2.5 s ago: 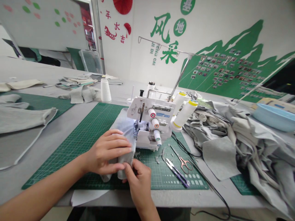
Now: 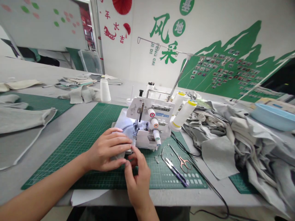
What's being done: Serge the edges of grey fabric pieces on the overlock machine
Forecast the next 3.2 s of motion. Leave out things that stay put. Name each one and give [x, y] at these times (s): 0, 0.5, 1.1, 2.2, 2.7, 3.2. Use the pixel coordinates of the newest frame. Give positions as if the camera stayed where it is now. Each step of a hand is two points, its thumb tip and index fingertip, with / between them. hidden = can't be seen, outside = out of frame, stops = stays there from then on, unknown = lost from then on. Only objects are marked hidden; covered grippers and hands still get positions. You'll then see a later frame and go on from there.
small grey fabric piece: [124, 131] [124, 131] [124, 133] [120, 148] [119, 150] [121, 147]
purple thread snips: [177, 173] [177, 173] [172, 171] [182, 182] [157, 177] [137, 169]
left hand: [126, 160]/[134, 148] [124, 156]/[134, 147] [125, 154]/[133, 142] [127, 141]/[133, 132] [130, 130]/[131, 129] [124, 126]/[130, 125]
right hand: [129, 162]/[132, 147] [140, 162]/[140, 150] [168, 166]/[169, 162] [176, 178]/[177, 172] [157, 181]/[155, 167] [138, 166]/[138, 154]

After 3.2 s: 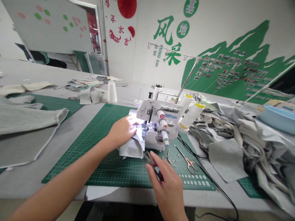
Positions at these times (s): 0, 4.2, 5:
purple thread snips: [154, 166] [216, 176] [216, 176]
left hand: [135, 127]/[139, 126] [97, 141]/[94, 136] [96, 140]/[94, 135]
right hand: [151, 165]/[150, 153] [246, 106]/[244, 106] unknown

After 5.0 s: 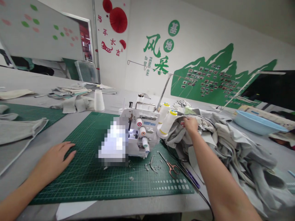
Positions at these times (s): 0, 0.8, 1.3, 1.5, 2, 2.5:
long grey fabric piece: hidden [202, 120] [216, 126] [200, 131] [195, 129] [212, 116]

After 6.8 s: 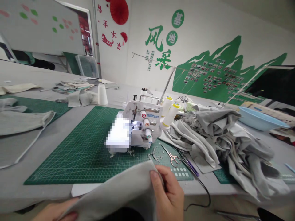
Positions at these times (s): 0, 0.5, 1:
wide grey fabric panel: [120, 195] [77, 167] [72, 166]
right hand: [152, 171]/[148, 172] [128, 142]/[131, 143] [129, 142]/[131, 144]

